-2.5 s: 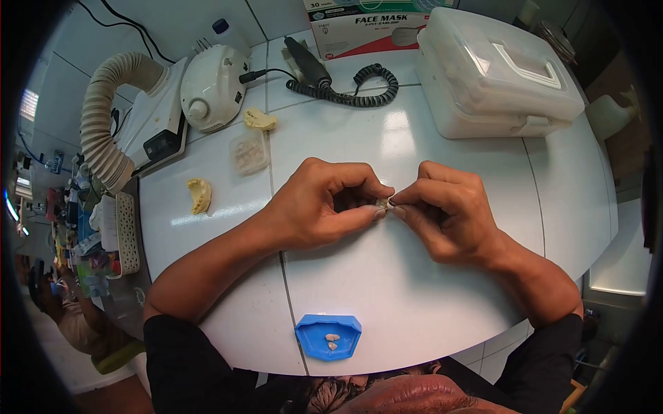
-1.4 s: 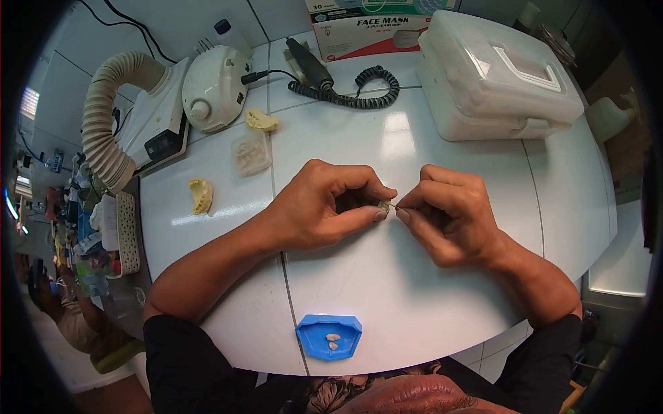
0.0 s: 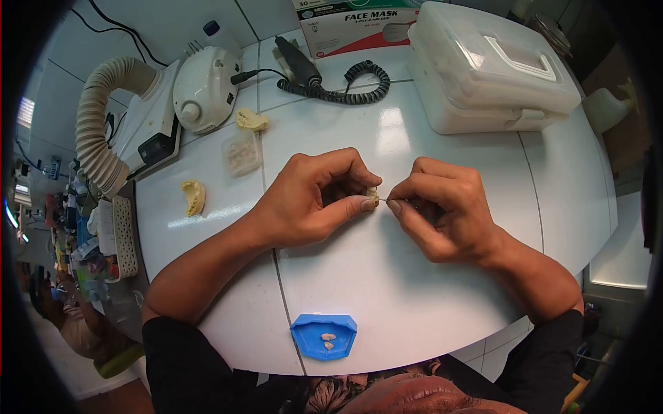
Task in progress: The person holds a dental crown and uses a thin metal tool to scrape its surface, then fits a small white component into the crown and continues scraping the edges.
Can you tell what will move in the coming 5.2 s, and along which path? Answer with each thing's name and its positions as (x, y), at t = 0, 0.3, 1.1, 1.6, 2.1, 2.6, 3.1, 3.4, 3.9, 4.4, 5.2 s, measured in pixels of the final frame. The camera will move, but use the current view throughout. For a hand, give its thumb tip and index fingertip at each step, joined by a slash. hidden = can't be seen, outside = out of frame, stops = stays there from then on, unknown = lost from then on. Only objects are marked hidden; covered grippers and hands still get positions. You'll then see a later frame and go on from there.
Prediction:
small ivory dental crown: (372, 194) (373, 195) (374, 199) (375, 199) (374, 195) (376, 200) (376, 198) (378, 201) (367, 180) (364, 180) (372, 191)
thin metal scraping tool: (386, 200) (386, 201) (389, 204) (389, 204) (390, 194) (388, 197) (388, 193) (391, 198) (392, 174) (394, 181) (393, 187)
left hand: (368, 206)/(371, 190) (367, 208)/(370, 193) (368, 208)/(371, 194) (367, 208)/(371, 195) (369, 208)/(375, 191) (367, 209)/(376, 194) (368, 209)/(377, 195) (368, 211)/(376, 196) (362, 195)/(371, 173) (360, 188)/(370, 172) (366, 206)/(376, 181)
right hand: (403, 207)/(401, 204) (400, 208)/(397, 204) (400, 211)/(398, 205) (401, 211)/(401, 207) (405, 202)/(403, 198) (401, 206)/(398, 200) (401, 206)/(401, 202) (400, 206)/(402, 204) (408, 181)/(403, 177) (404, 188)/(404, 179) (408, 193)/(414, 189)

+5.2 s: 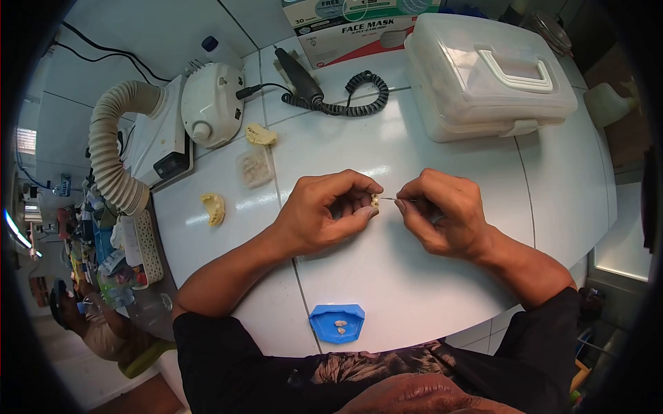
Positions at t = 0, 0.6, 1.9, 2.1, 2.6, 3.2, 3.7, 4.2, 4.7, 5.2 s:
small ivory dental crown: (374, 201) (377, 202) (376, 206) (379, 210) stops
left hand: (368, 214)/(377, 192) (371, 215)/(375, 195) (372, 217)/(375, 200) (374, 219)/(376, 203) stops
right hand: (405, 204)/(410, 201) (402, 211)/(401, 206) (405, 212)/(401, 208) (404, 213)/(399, 209) (404, 215)/(399, 209) (404, 214)/(399, 208) (404, 215)/(402, 211) stops

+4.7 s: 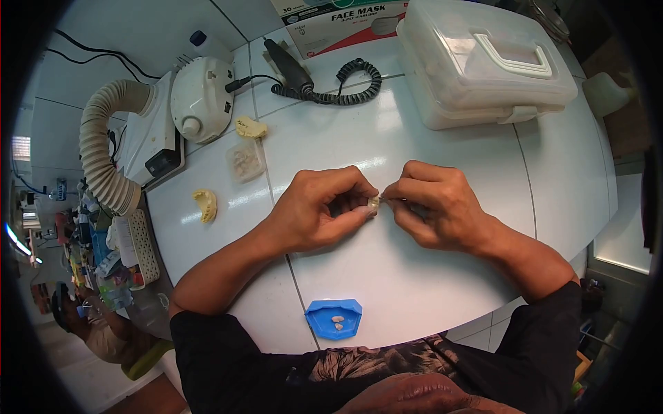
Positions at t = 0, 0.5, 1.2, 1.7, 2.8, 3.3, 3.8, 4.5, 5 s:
small ivory dental crown: (373, 204) (375, 204) (372, 203) (372, 204) (369, 185) (370, 188) (369, 192) (370, 197) (372, 203)
thin metal scraping tool: (385, 199) (386, 199) (383, 197) (384, 198) (393, 185) (385, 194) stops
left hand: (369, 213)/(370, 198) (369, 213)/(370, 197) (367, 212)/(370, 197) (367, 212)/(370, 197) (364, 200)/(366, 178) (364, 202)/(370, 180) (362, 204)/(370, 183) (362, 208)/(368, 188) (365, 213)/(369, 194)
right hand: (400, 207)/(398, 202) (400, 206)/(399, 202) (402, 201)/(396, 198) (402, 202)/(394, 198) (408, 195)/(407, 191) (402, 202)/(398, 197) (399, 202)/(396, 199) (403, 200)/(399, 196) (399, 204)/(394, 198)

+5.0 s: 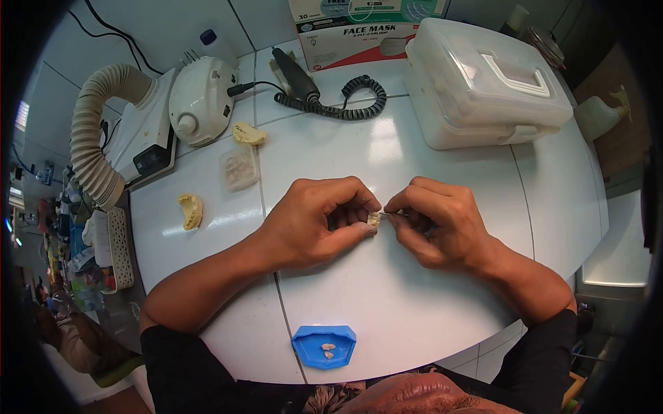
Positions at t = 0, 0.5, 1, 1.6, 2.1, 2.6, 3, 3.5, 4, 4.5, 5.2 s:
right hand: (401, 223)/(397, 215) (402, 224)/(398, 219) (402, 222)/(396, 218) (402, 227)/(397, 223) (404, 229)/(400, 223) (402, 225)/(397, 222) (402, 227)/(405, 224) (403, 229)/(408, 227) stops

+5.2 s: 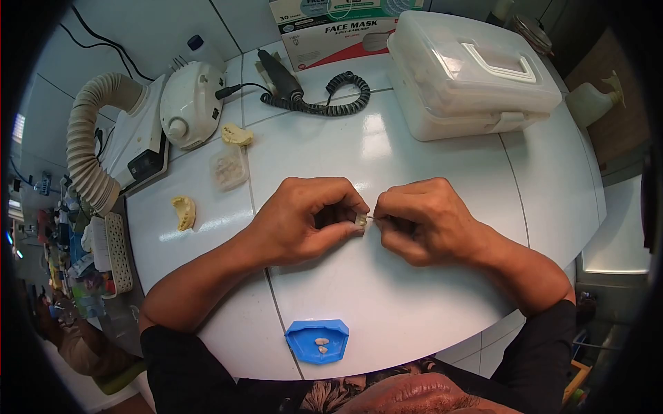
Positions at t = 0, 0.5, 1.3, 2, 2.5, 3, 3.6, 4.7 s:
small ivory dental crown: (360, 220) (361, 220) (360, 207) (362, 211) (363, 215) stops
left hand: (351, 229)/(358, 213) (351, 230)/(358, 212) (352, 215)/(354, 200) (353, 220)/(354, 209) (353, 223)/(352, 211) stops

